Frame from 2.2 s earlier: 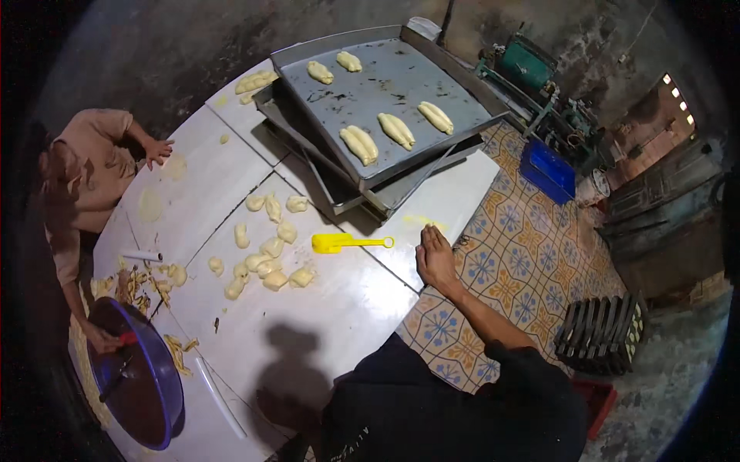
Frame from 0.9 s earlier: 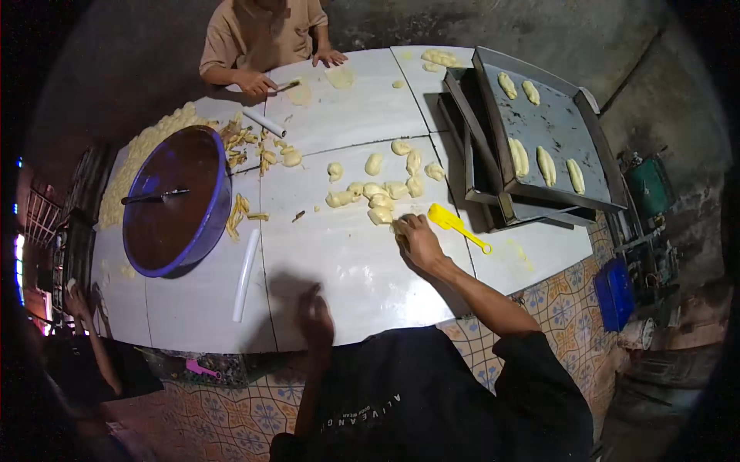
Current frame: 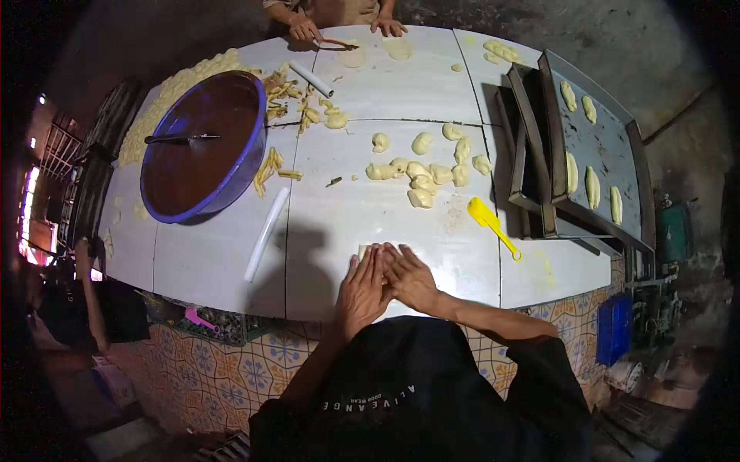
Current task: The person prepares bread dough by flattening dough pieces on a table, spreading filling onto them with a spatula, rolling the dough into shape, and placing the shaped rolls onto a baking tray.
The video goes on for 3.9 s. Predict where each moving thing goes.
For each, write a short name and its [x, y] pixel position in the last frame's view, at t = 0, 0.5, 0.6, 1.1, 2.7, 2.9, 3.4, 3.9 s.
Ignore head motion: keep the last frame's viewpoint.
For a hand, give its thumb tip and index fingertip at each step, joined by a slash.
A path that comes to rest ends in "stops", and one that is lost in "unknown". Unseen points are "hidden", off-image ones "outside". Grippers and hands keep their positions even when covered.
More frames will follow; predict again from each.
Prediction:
yellow plastic spatula: [491, 224] [491, 224] [491, 224] [491, 224] [246, 155] [257, 153] [263, 174] [404, 267]
white rolling pin: [266, 233] [269, 225] [279, 227] [379, 289] [276, 252] stops
left hand: [396, 287]/[380, 252] [270, 253]/[254, 239] [280, 260]/[270, 243] [345, 293]/[347, 276] [315, 292]/[306, 283] [315, 284]/[307, 274] [310, 296]/[305, 287] [300, 286]/[291, 276]
right hand: [388, 282]/[382, 257] [399, 280]/[394, 255] [400, 277]/[397, 250] [412, 294]/[410, 279] [265, 150]/[260, 147] [251, 152]/[250, 149] [266, 153]/[261, 158] [410, 283]/[397, 266]

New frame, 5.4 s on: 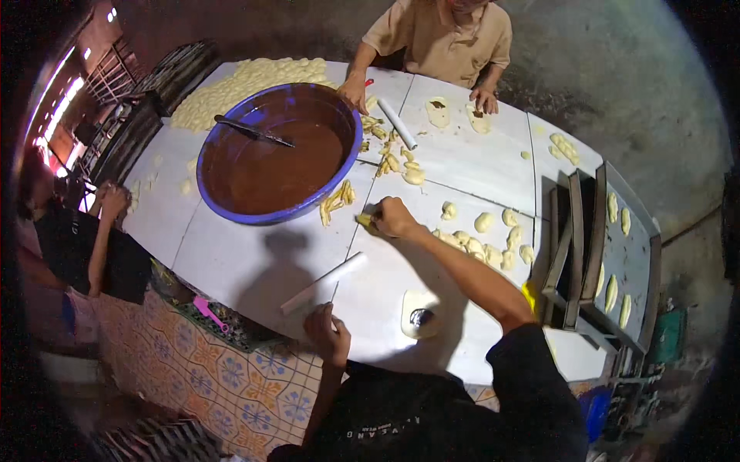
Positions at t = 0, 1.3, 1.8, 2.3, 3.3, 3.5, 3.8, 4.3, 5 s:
pale dough piece: [421, 314] [425, 315] [424, 307] [423, 303] [410, 357] stops
pale dough piece: [477, 275] [477, 275] [477, 275] [477, 275] [477, 275] [475, 267] [451, 294] [427, 307] [423, 301]
banana slice: [365, 218] [425, 322] hidden hidden hidden hidden hidden hidden hidden
left hand: [332, 317]/[331, 305] [410, 328]/[411, 321] [407, 319]/[417, 304] [414, 301]/[408, 275] [379, 337]/[389, 320] [384, 310]/[392, 295] [420, 317]/[417, 284] [409, 307]/[404, 283] [332, 289]/[321, 268]
right hand: [374, 214]/[374, 211] [432, 332]/[428, 325] [431, 319]/[428, 308] [423, 306]/[439, 281] [453, 318]/[455, 303] [468, 278]/[473, 263] [455, 299]/[450, 286] [436, 317]/[443, 299] [437, 324]/[442, 305]

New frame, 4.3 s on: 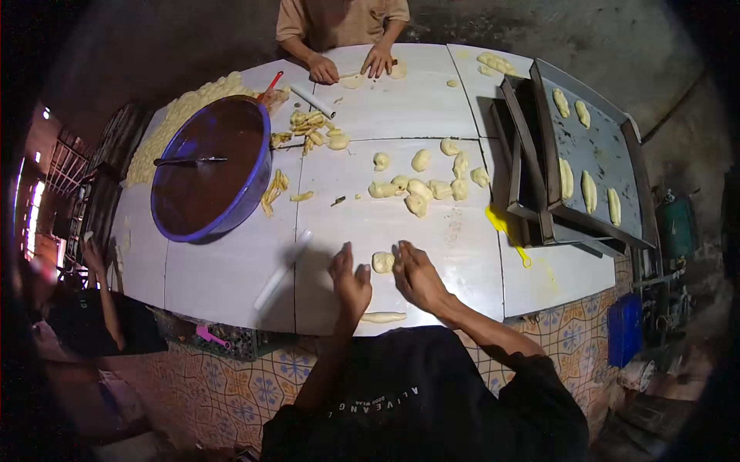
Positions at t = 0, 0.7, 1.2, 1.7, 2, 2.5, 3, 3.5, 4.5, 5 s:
yellow plastic spatula: [504, 230] [504, 230] [504, 230] [504, 230] [504, 230] [494, 228] [234, 182] [238, 190] [452, 254] [477, 228]
white rolling pin: [282, 270] [282, 274] [378, 271] [385, 234] [388, 224] [309, 258] [276, 310] stops
left hand: [367, 268]/[352, 247] [293, 277]/[276, 261] [354, 284]/[363, 267] [362, 209]/[347, 185] [359, 187]/[337, 160] [317, 274]/[312, 243] [299, 307]/[289, 289] [300, 312]/[287, 291] [291, 307]/[275, 287] [297, 308]/[280, 287]
right hand: [395, 269]/[396, 249] [403, 276]/[400, 255] [409, 277]/[407, 262] [400, 223]/[400, 207] [441, 206]/[443, 192] [491, 237]/[495, 226] [250, 176]/[251, 172] [245, 188]/[246, 190] [459, 270]/[448, 248] [312, 204]/[302, 196]

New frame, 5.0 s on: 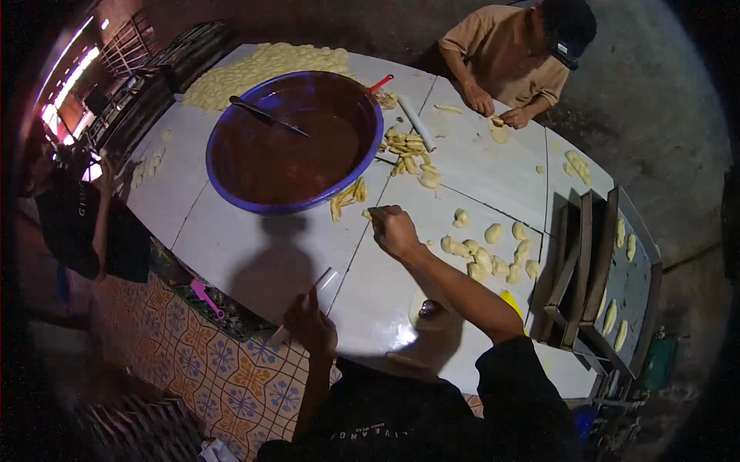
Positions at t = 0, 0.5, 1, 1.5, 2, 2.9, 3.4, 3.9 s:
white rolling pin: [302, 307] [311, 294] [318, 284] stops
pale dough piece: [431, 310] [431, 310] [427, 303] [430, 298] [428, 291] [432, 289] [406, 353] hidden
banana slice: [369, 215] [422, 303] [425, 301] hidden hidden hidden hidden hidden
left hand: [316, 313]/[311, 289] [327, 293]/[319, 269] [411, 307]/[417, 293] [412, 304]/[414, 301] [408, 304]/[421, 291] [411, 290]/[422, 268] [382, 357]/[400, 331] [361, 317]/[357, 293]
right hand: [380, 225]/[373, 212] [426, 309]/[426, 298] [433, 308]/[430, 300] [438, 311]/[438, 302] [429, 308]/[432, 299] [434, 302]/[434, 288] [407, 367]/[407, 342] [390, 334]/[399, 310]

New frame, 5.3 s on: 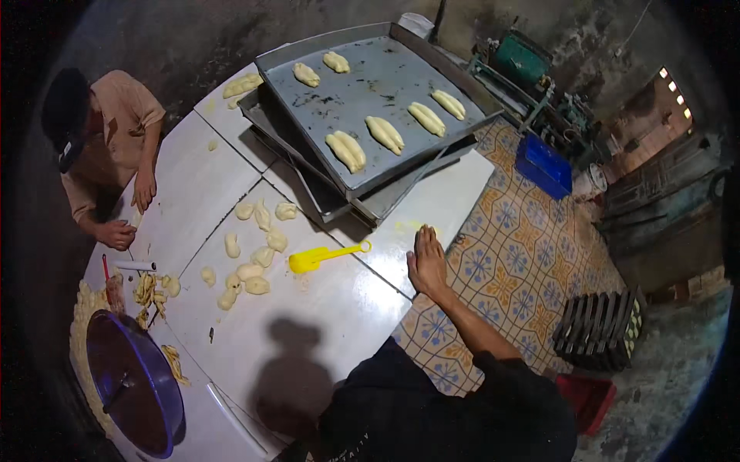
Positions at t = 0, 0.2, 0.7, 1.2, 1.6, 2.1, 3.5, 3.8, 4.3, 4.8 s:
yellow plastic spatula: [323, 256] [323, 256] [323, 256] [323, 256] [323, 256] [323, 256] [323, 256] [323, 256] [304, 274] [153, 378]
white rolling pin: [235, 422] [235, 422] [235, 422] [235, 422] [235, 422] [235, 422] [271, 356] [253, 336] [245, 416] [261, 443]
pale dough piece: [257, 285] [257, 285] [257, 285] [257, 285] [266, 329] [278, 359] [277, 365] stops
left hand: [268, 401]/[250, 399] [269, 409]/[251, 408] [287, 407]/[271, 411] [276, 409]/[263, 406] [272, 368]/[261, 357] [299, 368]/[269, 356] [263, 358]/[238, 352] [222, 326]/[190, 323] [258, 406]/[232, 397] [277, 424]/[257, 420]
right hand: [412, 253]/[422, 229] [402, 267]/[400, 255] [312, 392]/[283, 379] [292, 362]/[284, 358] [270, 340]/[264, 325] [305, 364]/[282, 353] [282, 334]/[268, 325] [266, 286]/[261, 270] [306, 278]/[305, 267] [150, 371]/[149, 368]

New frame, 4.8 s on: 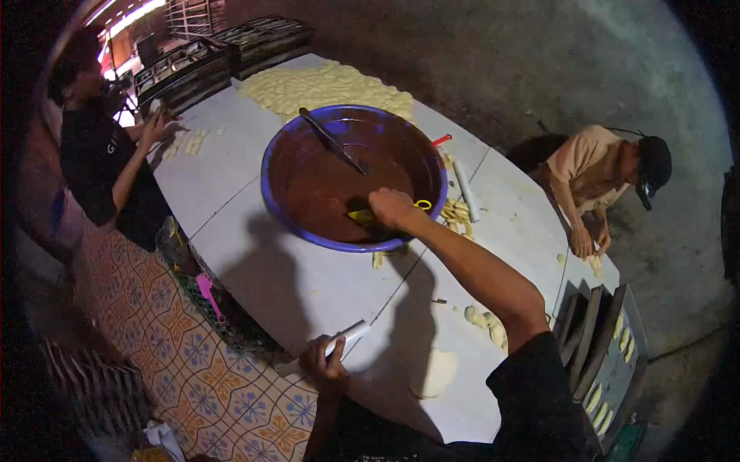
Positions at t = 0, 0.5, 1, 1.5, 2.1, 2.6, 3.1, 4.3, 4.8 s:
yellow plastic spatula: [375, 214] [411, 254] [431, 385] [487, 399] [497, 399] [506, 399] stops
white rolling pin: [325, 350] [332, 346] [321, 345] [329, 351] [330, 346] [328, 341] [354, 338] stops
banana slice: hidden hidden hidden hidden [404, 249] [439, 357] [427, 355] hidden hidden
left hand: [337, 358]/[342, 339] [332, 354]/[339, 338] [319, 348]/[325, 330] [324, 349]/[331, 329] [332, 356]/[337, 335] [326, 343]/[329, 321] [416, 355]/[425, 348] [410, 368]/[415, 366] [409, 364]/[420, 357]
right hand: [383, 212]/[381, 207] [425, 258]/[412, 253] [433, 401]/[432, 385] [484, 409]/[488, 394] [400, 240]/[406, 237] [443, 360]/[441, 345] [431, 363]/[429, 354] [432, 378]/[433, 371] [432, 374]/[437, 365]

